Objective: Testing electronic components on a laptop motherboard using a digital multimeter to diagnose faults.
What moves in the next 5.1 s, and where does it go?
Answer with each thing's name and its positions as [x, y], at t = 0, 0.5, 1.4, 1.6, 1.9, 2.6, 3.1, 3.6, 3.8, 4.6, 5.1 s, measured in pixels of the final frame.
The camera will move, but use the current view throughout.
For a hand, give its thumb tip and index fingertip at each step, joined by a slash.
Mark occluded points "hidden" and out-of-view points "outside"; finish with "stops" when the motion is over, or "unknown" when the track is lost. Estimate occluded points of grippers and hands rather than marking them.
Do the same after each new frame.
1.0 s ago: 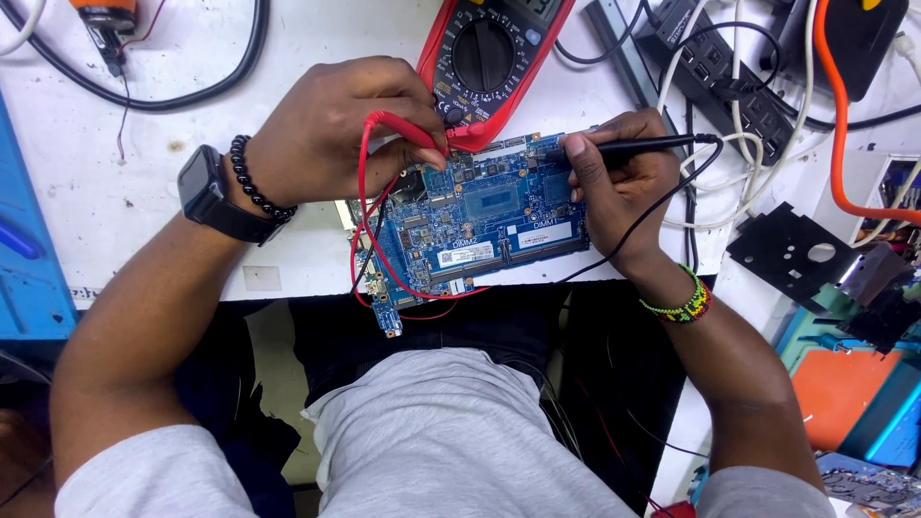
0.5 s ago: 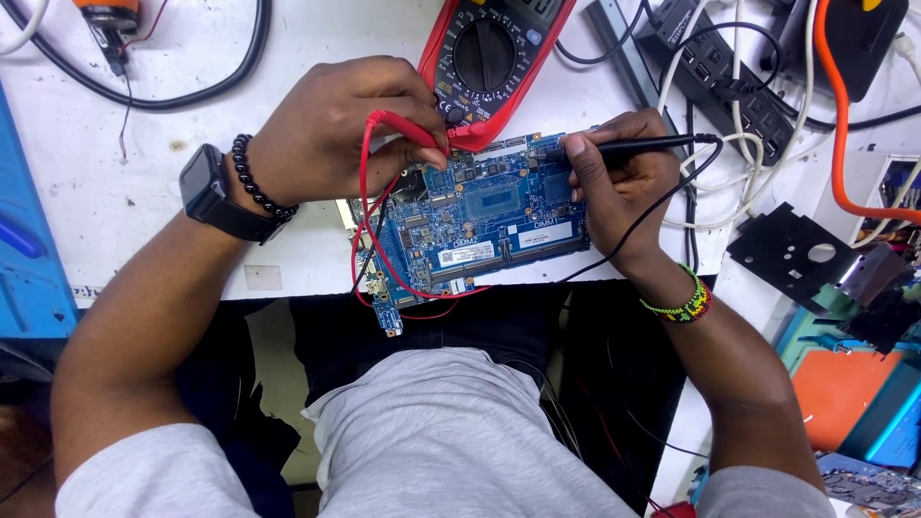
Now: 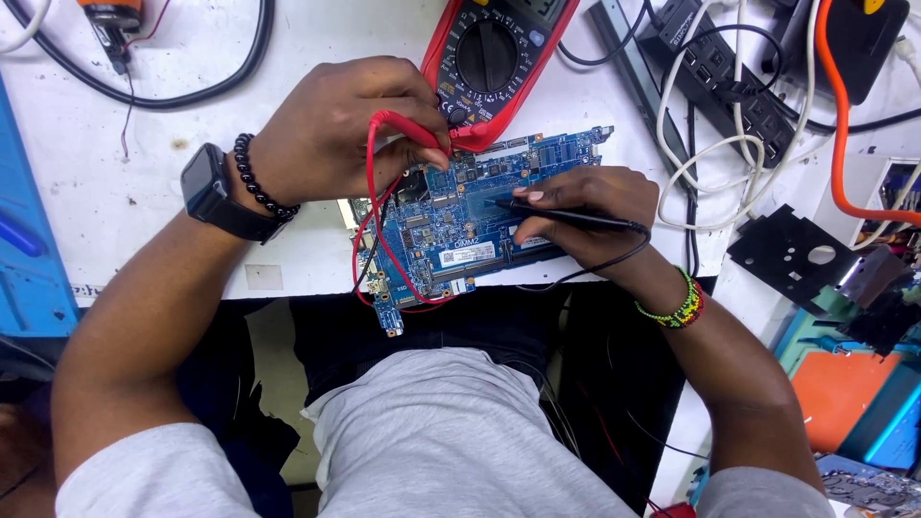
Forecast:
black multimeter probe: [564, 216] [550, 211] [547, 209] [546, 207] [550, 208] [544, 217] [543, 216] [621, 196] [602, 168] [611, 151] [616, 147]
right hand: [512, 234]/[531, 206] [512, 211]/[520, 202] [509, 211]/[519, 201] [510, 212]/[518, 199] [512, 208]/[522, 199] [503, 223]/[510, 206] [504, 223]/[509, 205] [580, 171]/[603, 167] [572, 159]/[591, 155] [576, 148]/[584, 142] [576, 143]/[594, 136]

